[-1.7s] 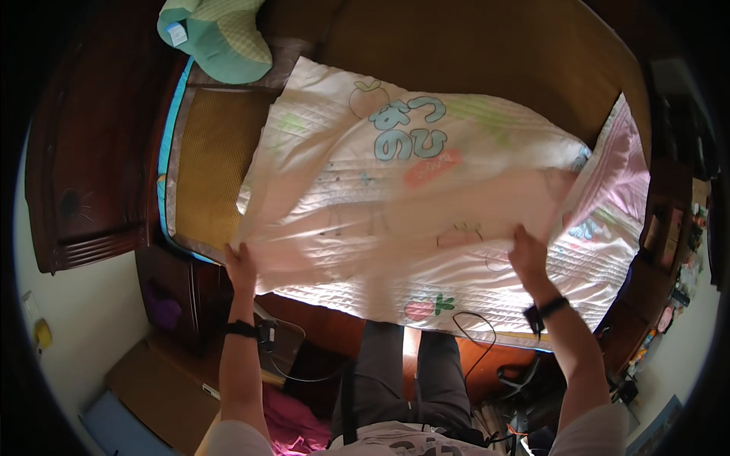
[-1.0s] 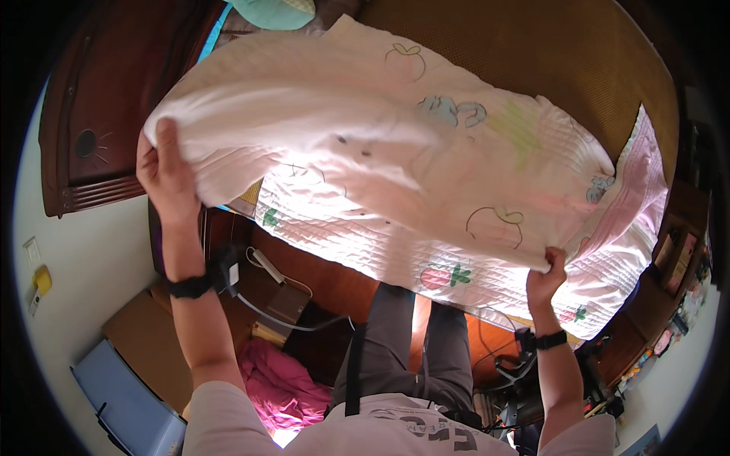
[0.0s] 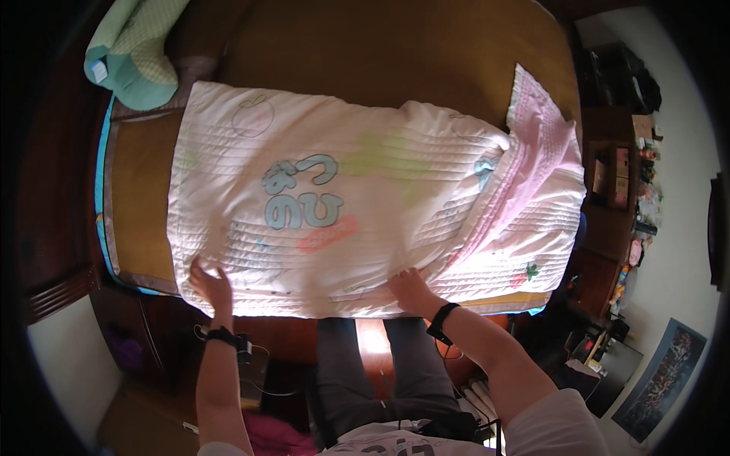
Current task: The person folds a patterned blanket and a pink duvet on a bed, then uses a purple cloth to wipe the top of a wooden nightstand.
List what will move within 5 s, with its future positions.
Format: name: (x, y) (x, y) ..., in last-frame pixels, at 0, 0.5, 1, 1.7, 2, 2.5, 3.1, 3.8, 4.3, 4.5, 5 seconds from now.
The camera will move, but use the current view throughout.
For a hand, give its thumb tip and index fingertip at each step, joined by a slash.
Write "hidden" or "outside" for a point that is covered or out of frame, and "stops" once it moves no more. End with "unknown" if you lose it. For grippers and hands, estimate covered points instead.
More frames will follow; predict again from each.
pale pink patterned blanket: (371, 205) (424, 203) (482, 210) (495, 220) (488, 221) (523, 228) (505, 223) (449, 216) (387, 210) (365, 206) (318, 195)
left hand: (217, 267)/(196, 257) (400, 252)/(397, 219) (383, 255)/(370, 216) (437, 284)/(437, 266) (425, 291)/(429, 277) (425, 299)/(424, 300) (411, 310)/(411, 305) (416, 304)/(408, 302) (286, 304)/(275, 302) (218, 294)/(202, 292) (203, 230)/(179, 229)
right hand: (400, 296)/(394, 286) (496, 162)/(517, 153) (559, 242)/(557, 239) (535, 251)/(549, 242) (545, 254)/(546, 249) (606, 277)/(602, 284) (585, 289)/(581, 294) (537, 285)/(556, 285) (534, 245)/(550, 231) (502, 224)/(518, 206) (355, 197)/(371, 165)

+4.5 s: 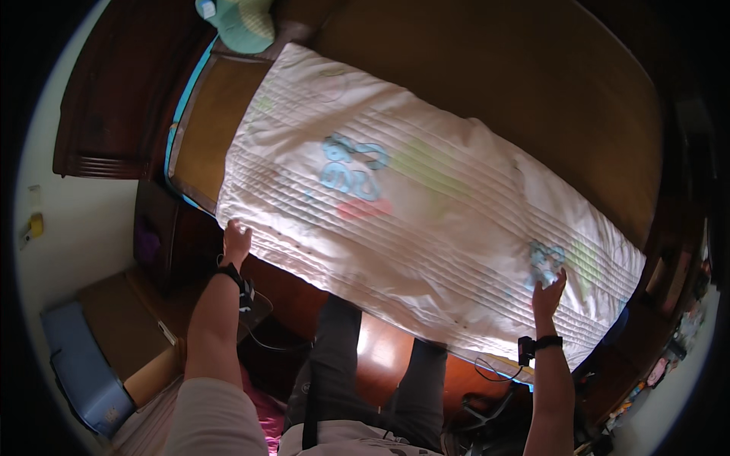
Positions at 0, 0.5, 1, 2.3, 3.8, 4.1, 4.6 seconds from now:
pale pink patterned blanket: (416, 211) (373, 179) (369, 180) (474, 227) (576, 291) (579, 287) (578, 293)
left hand: (250, 228)/(237, 221) (263, 172)/(244, 164) (221, 152)/(213, 152) (395, 119)/(401, 100) (519, 277)/(531, 243) (516, 276)/(530, 243) (520, 273)/(535, 239)
right hand: (540, 281)/(563, 268) (406, 194)/(432, 170) (415, 196)/(443, 177) (559, 189)/(569, 186) (628, 285)/(626, 288) (638, 278)/(628, 279) (638, 295)/(631, 302)

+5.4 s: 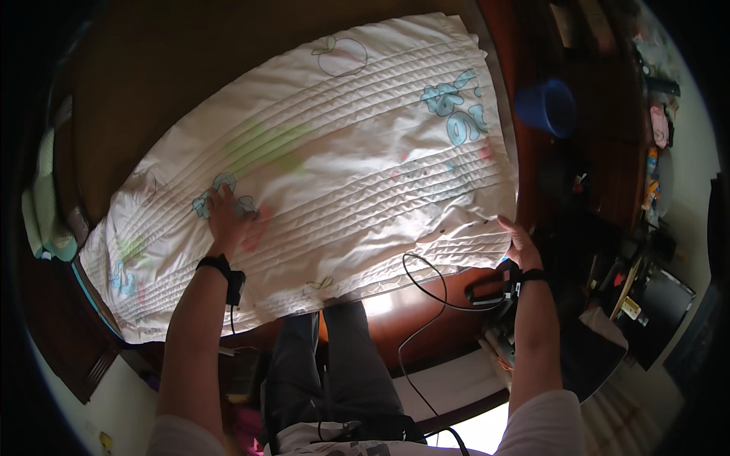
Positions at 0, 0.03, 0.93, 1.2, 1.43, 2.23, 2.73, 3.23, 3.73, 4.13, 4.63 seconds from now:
pale pink patterned blanket: (319, 182) (317, 183) (166, 256) (178, 256) (181, 261) (200, 248) (200, 245) (195, 253) (187, 246) (182, 246) (192, 245)
left hand: (249, 216)/(223, 185) (249, 216)/(224, 185) (174, 284)/(192, 261) (217, 282)/(220, 272) (213, 285)/(198, 267) (247, 312)/(247, 308) (249, 315)/(257, 319) (240, 308)/(235, 298) (172, 231)/(171, 227) (165, 209)/(154, 204) (210, 288)/(208, 281)
right hand: (497, 220)/(491, 217) (498, 218)/(492, 214) (230, 327)/(211, 310) (252, 338)/(241, 320) (271, 314)/(270, 299) (308, 217)/(333, 201) (318, 210)/(328, 194) (332, 219)/(359, 197) (270, 110)/(295, 100) (289, 111)/(301, 111) (311, 190)/(331, 173)

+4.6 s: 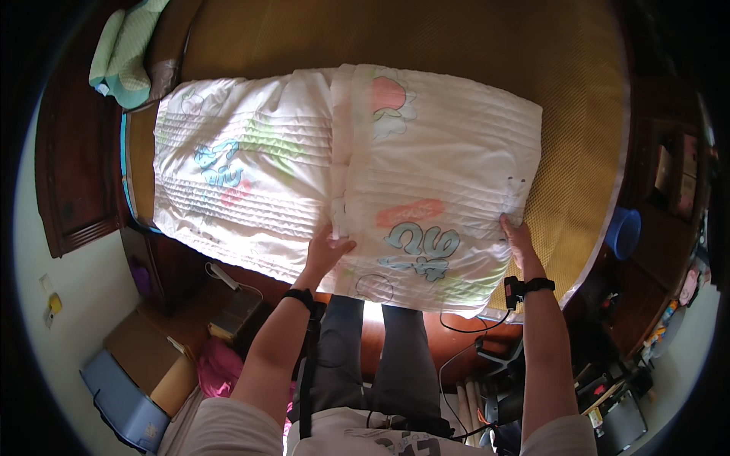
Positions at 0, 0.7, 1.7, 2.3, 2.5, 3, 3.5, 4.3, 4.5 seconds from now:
pale pink patterned blanket: (348, 182) (339, 190) (310, 183) (187, 202) (201, 187) (235, 184) (234, 183) (246, 183) (244, 186)
left hand: (345, 236)/(339, 226) (349, 275)/(340, 260) (357, 255)/(355, 224) (230, 216)/(253, 209) (194, 223)/(223, 217) (231, 227)/(231, 215) (224, 210)/(224, 194) (241, 257)/(236, 254) (241, 254)/(234, 248)
right hand: (500, 214)/(507, 208) (489, 239)/(494, 237) (529, 267)/(538, 261) (216, 207)/(232, 170) (208, 224)/(216, 200) (318, 211)/(356, 203) (344, 239)/(368, 238) (322, 214)/(349, 203) (321, 210)/(340, 198)

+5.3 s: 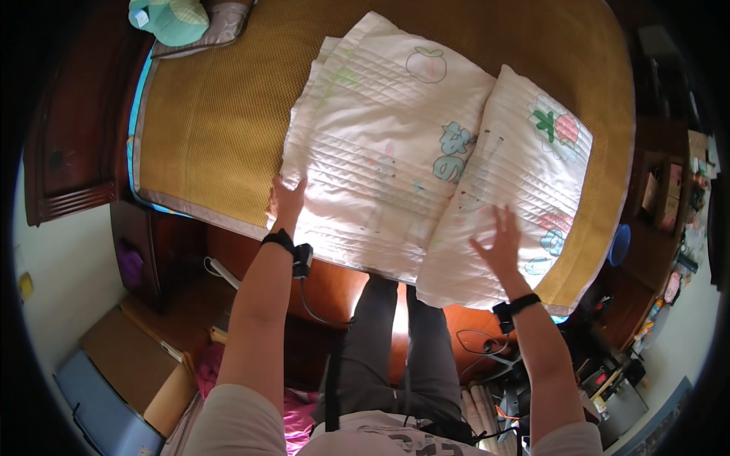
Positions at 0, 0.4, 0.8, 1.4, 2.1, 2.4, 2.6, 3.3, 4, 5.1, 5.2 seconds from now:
pale pink patterned blanket: (433, 165) (431, 173) (434, 172) (443, 181) (555, 205) (519, 199) (514, 200) (496, 199) (535, 204) (524, 201) (530, 203)
left hand: (297, 180)/(273, 181) (295, 224)/(288, 228) (302, 183)/(274, 178) (347, 215)/(353, 199) (558, 288)/(577, 251) (536, 281)/(546, 248) (534, 287)/(535, 259) (463, 204)/(428, 186) (473, 232)/(442, 205) (515, 229)/(528, 192) (530, 223)/(549, 194)

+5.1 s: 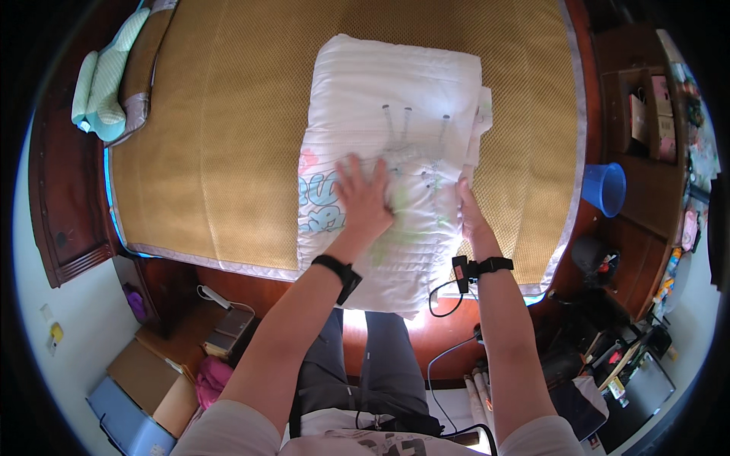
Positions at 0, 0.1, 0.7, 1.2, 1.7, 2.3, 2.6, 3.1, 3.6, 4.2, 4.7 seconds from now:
pale pink patterned blanket: (394, 171) (395, 172) (350, 188) (180, 211) (182, 207) (118, 213) (107, 209) (129, 195) stops
bright pink duvet: (213, 381) (213, 381) (213, 381) (213, 381) (213, 381) (213, 381) (213, 381) (213, 381) (213, 381) (213, 381) (251, 404)
left hand: (390, 206)/(388, 160) (407, 194)/(420, 152) (409, 230)/(354, 175) (196, 215)/(211, 208) (206, 229)/(203, 227) (160, 234)/(159, 231) (138, 218)/(141, 231) (176, 205)/(169, 221) (197, 258)/(198, 258) (203, 383)/(201, 379) (258, 422)/(260, 428)
right hand: (466, 181)/(456, 187) (462, 182)/(451, 180) (372, 249)/(383, 207) (202, 272)/(190, 234) (247, 223)/(277, 192) (145, 191)/(144, 173) (125, 171)/(120, 148) (167, 188)/(159, 165) (215, 190)/(214, 174) (227, 188)/(227, 173) (224, 218)/(226, 205)

